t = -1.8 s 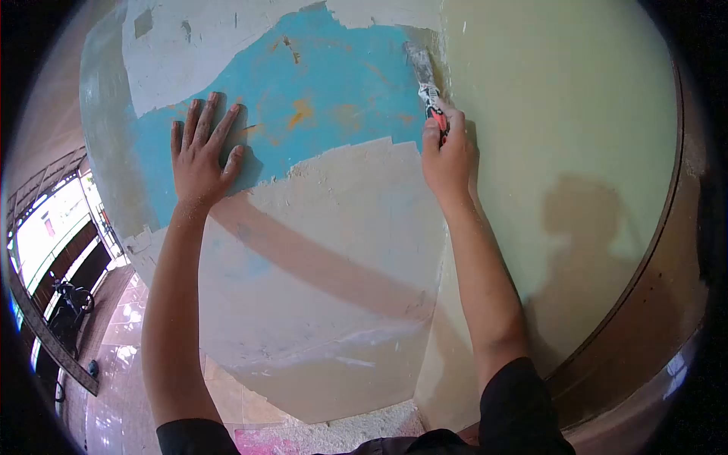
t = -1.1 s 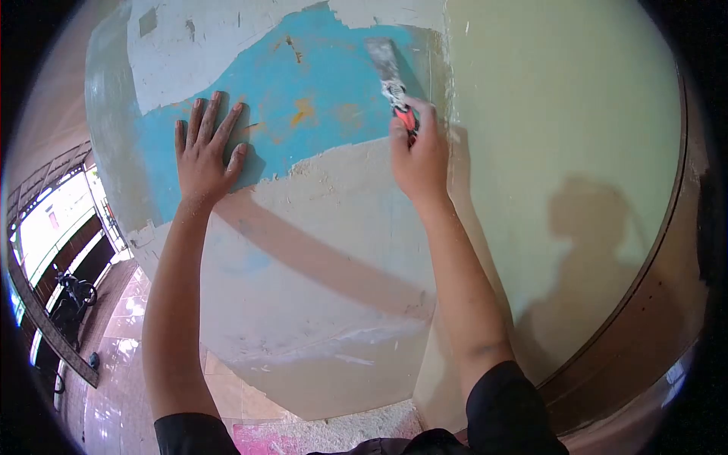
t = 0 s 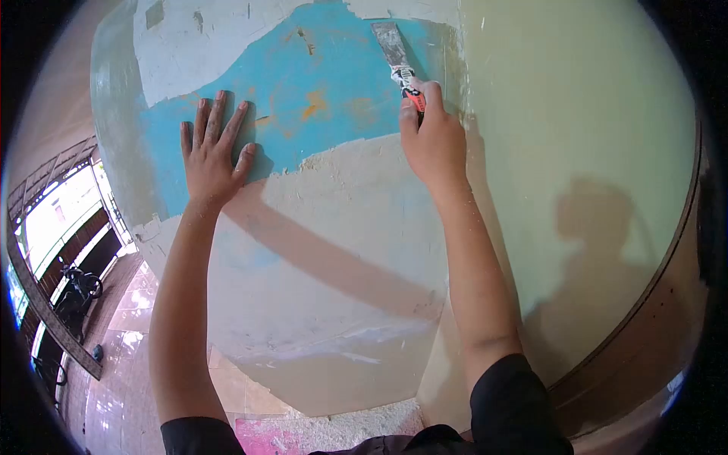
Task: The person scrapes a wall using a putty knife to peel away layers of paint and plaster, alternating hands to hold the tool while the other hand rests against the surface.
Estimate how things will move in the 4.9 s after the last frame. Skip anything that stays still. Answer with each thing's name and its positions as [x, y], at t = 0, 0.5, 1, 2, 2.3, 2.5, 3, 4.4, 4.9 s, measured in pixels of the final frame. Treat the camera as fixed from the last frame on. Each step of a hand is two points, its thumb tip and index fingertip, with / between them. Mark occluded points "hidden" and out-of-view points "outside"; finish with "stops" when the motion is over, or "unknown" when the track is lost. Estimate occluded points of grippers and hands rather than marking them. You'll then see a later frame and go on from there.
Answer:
putty knife with red and black handle: [403, 74] [424, 70] [421, 74] [349, 209] [341, 211] [338, 211] [337, 210] [342, 216] [347, 219]
left hand: [247, 144]/[243, 104] [249, 141]/[245, 102] [260, 131]/[256, 95] [227, 138]/[231, 106] [223, 139]/[229, 107] [225, 142]/[228, 108] [224, 141]/[226, 106] [228, 146]/[227, 107] [230, 145]/[228, 108]
right hand: [405, 106]/[416, 92] [426, 99]/[436, 87] [423, 107]/[433, 91] [359, 244]/[361, 218] [346, 247]/[348, 222] [343, 246]/[346, 223] [341, 246]/[344, 220] [344, 248]/[349, 222] [349, 253]/[356, 228]

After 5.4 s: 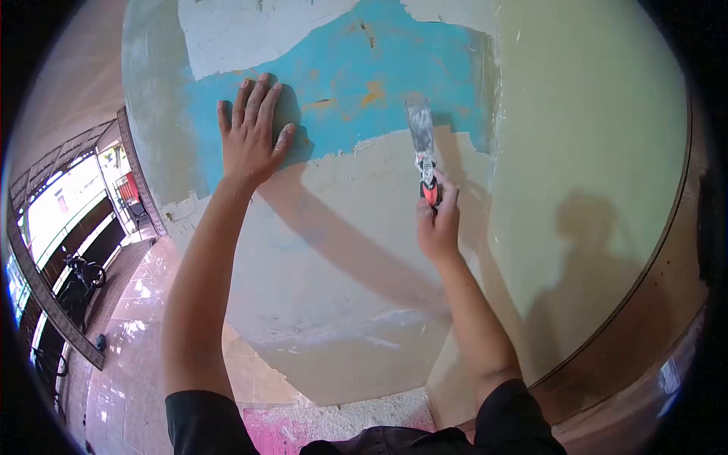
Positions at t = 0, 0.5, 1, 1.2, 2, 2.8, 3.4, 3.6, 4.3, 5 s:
putty knife with red and black handle: [425, 160] [385, 64] [379, 50] [388, 41] [400, 39] [392, 44] [374, 51] [370, 60] [391, 62] [382, 44]
right hand: [421, 202]/[433, 174] [405, 99]/[404, 75] [403, 79]/[399, 54] [408, 75]/[409, 52] [424, 63]/[418, 40] [419, 64]/[410, 43] [398, 80]/[395, 53] [392, 88]/[389, 62] [406, 82]/[406, 57] [411, 58]/[406, 35]

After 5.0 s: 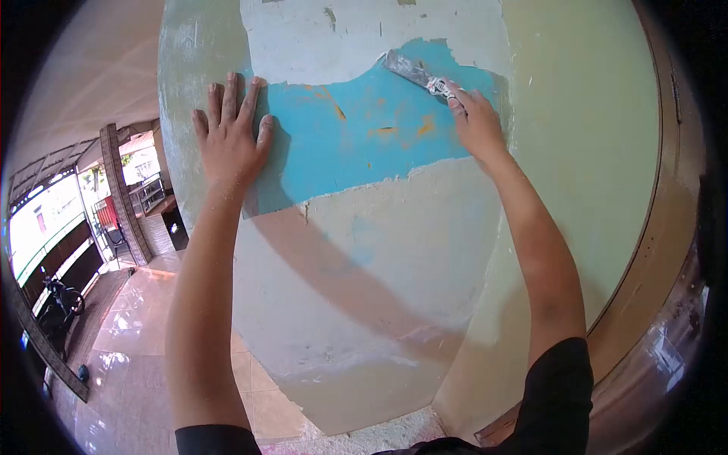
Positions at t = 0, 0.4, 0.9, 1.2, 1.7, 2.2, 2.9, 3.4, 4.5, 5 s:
putty knife with red and black handle: [433, 84] [438, 83] [408, 104] [414, 105] [403, 110] [400, 115] [425, 98] [393, 146] [346, 140] [355, 116]
right hand: [458, 99]/[454, 78] [449, 104]/[448, 85] [428, 121]/[434, 105] [428, 124]/[436, 111] [417, 132]/[426, 115] [419, 134]/[428, 121] [432, 123]/[443, 116] [411, 172]/[420, 155] [449, 98]/[462, 74] [448, 105]/[461, 80]

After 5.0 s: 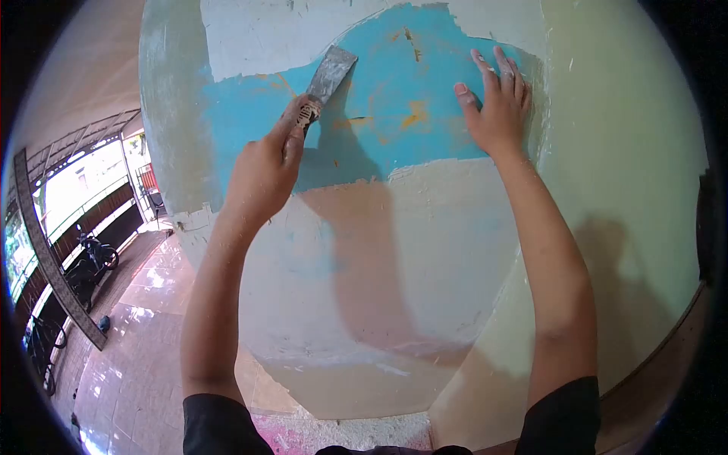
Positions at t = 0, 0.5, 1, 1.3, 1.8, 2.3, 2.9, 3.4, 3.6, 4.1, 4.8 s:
putty knife with red and black handle: [312, 105] [343, 63] [419, 29] [417, 33] [382, 67] [349, 85] [298, 115] [390, 40] [412, 33] [426, 53] [431, 41]
left hand: [296, 133]/[299, 99] [326, 76]/[333, 54] [410, 30]/[407, 36] [403, 37]/[403, 33] [370, 85]/[373, 55] [336, 120]/[337, 78] [288, 150]/[287, 107] [378, 65]/[380, 30] [401, 55]/[402, 26] [414, 77]/[417, 44] [424, 56]/[428, 28]

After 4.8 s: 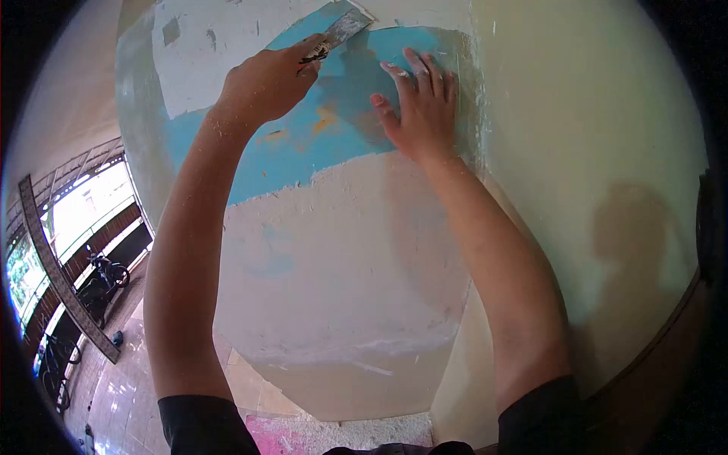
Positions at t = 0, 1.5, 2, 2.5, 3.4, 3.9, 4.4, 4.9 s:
putty knife with red and black handle: [321, 49] [326, 57] [240, 125] [330, 130] [417, 84] [403, 53] [385, 32] [419, 39]
left hand: [313, 65]/[319, 37] [315, 74]/[322, 55] [233, 151]/[237, 114] [316, 173]/[309, 119] [209, 139]/[198, 106] stops
right hand: [374, 97]/[387, 65] [379, 97]/[390, 65] [382, 118]/[392, 75] [318, 178]/[333, 183] [414, 104]/[436, 100] [398, 71]/[423, 67] [383, 49]/[409, 39] [415, 51]/[439, 51]

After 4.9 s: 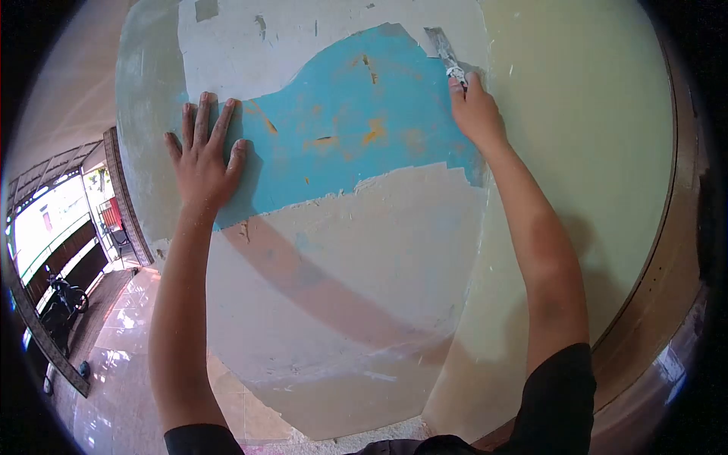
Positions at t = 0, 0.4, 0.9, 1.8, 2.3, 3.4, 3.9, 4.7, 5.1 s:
putty knife with red and black handle: [455, 72] [445, 97] [430, 60] [430, 59] [427, 51] [443, 119] [445, 102] [472, 93] [481, 103]
left hand: [234, 141]/[229, 102] [233, 141]/[229, 101] [232, 142]/[229, 102] [234, 142]/[229, 102] [233, 143]/[227, 103] [236, 145]/[228, 104] [237, 145]/[229, 105] [241, 144]/[233, 103] [327, 122]/[324, 79]
right hand: [453, 82]/[467, 83] [448, 109]/[457, 109] [433, 70]/[445, 68] [435, 68]/[446, 69] [430, 60]/[444, 64] [439, 144]/[450, 124] [447, 126]/[456, 110] [476, 112]/[480, 101] [486, 124]/[489, 110]

